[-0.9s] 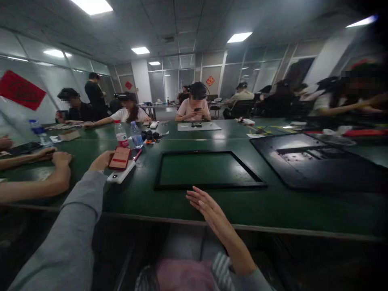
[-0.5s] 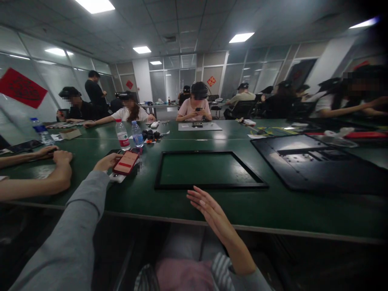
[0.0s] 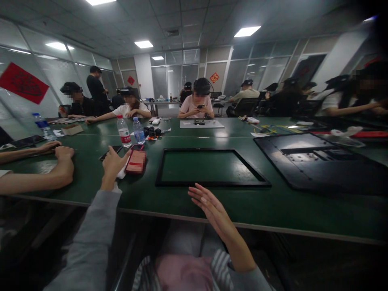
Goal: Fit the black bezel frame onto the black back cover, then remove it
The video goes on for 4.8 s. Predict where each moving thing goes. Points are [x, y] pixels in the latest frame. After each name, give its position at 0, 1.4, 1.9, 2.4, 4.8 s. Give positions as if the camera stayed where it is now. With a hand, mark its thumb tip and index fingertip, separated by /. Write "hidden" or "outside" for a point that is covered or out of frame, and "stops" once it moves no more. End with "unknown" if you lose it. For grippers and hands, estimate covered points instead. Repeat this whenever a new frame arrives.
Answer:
pink smartphone: [136, 162] [147, 163] [126, 158] hidden [124, 161]
black bezel frame: [207, 167] [207, 167] [207, 167] [207, 167] [208, 137]
left hand: [129, 151]/[109, 147] [150, 168]/[142, 157] [133, 160]/[116, 153] unknown

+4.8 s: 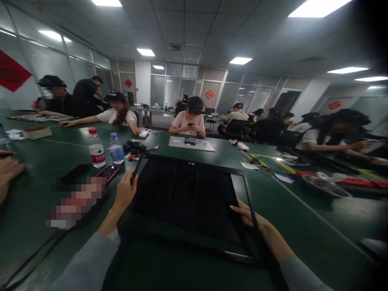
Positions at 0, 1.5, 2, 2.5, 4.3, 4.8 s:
black bezel frame: [191, 204] [179, 207] [177, 211] [178, 207] [178, 214] [178, 214]
black back cover: hidden [178, 223] [177, 211] [177, 220] [178, 214] [178, 213]
left hand: [136, 176]/[136, 171] [131, 189]/[131, 185] [130, 183]/[130, 176] [131, 186]/[130, 181] [132, 188]/[132, 191] [132, 187]/[132, 192]

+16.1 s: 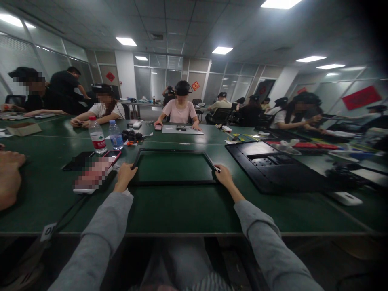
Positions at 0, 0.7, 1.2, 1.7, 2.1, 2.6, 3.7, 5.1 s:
black bezel frame: [175, 167] [175, 160] [174, 167] [174, 167] [174, 161] [177, 148] [169, 131] [167, 157]
black back cover: [276, 167] [276, 167] [276, 167] [276, 167] [276, 167] [275, 167] [206, 153] [167, 159]
left hand: [137, 167]/[135, 167] [135, 161]/[133, 158] [135, 167]/[134, 165] [150, 182]/[149, 172] [149, 173]/[145, 171] [148, 166]/[144, 165] [142, 158]/[139, 159] [134, 163]/[127, 158]
right hand: [217, 172]/[213, 167] [218, 167]/[214, 163] [216, 171]/[212, 169] [216, 169]/[214, 167] [227, 165]/[229, 159] [274, 181]/[303, 187] [218, 168]/[230, 161] [205, 164]/[204, 157]

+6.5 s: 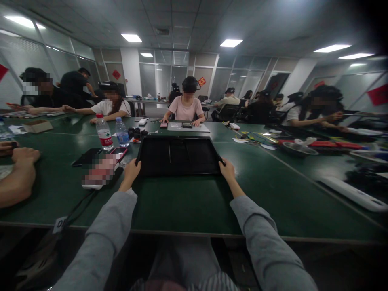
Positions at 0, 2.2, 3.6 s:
black back cover: [178, 157] [184, 161] [286, 162]

